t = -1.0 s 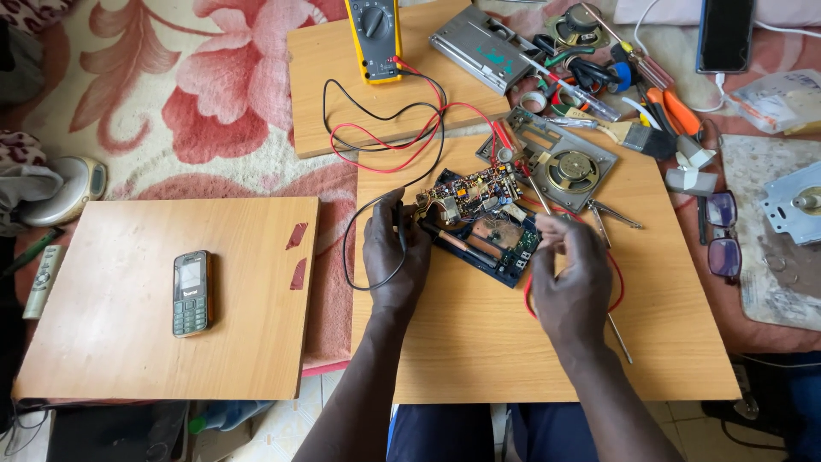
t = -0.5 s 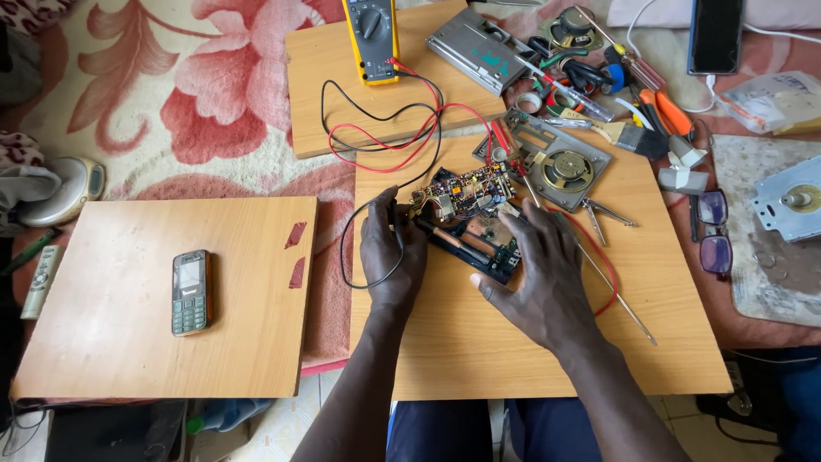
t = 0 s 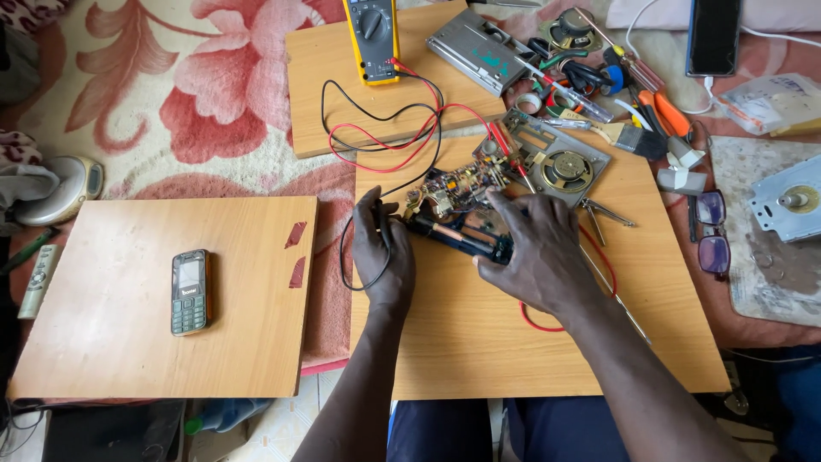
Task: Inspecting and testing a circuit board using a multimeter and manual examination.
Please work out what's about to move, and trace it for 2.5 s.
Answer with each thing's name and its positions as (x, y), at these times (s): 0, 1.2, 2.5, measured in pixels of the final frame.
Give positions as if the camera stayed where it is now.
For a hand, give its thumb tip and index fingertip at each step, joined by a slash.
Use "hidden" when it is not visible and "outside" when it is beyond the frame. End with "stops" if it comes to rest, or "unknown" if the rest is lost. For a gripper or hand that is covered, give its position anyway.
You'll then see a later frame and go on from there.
opened radio with circuit board: (462, 213) (461, 185) (452, 190)
black multimeter probe with lead: (384, 223) (372, 202) (366, 204)
left hand: (389, 222)/(378, 189) (373, 211)/(371, 195) (368, 214)/(360, 193)
right hand: (477, 263)/(491, 194) (487, 156)/(470, 186) (475, 169)/(464, 179)

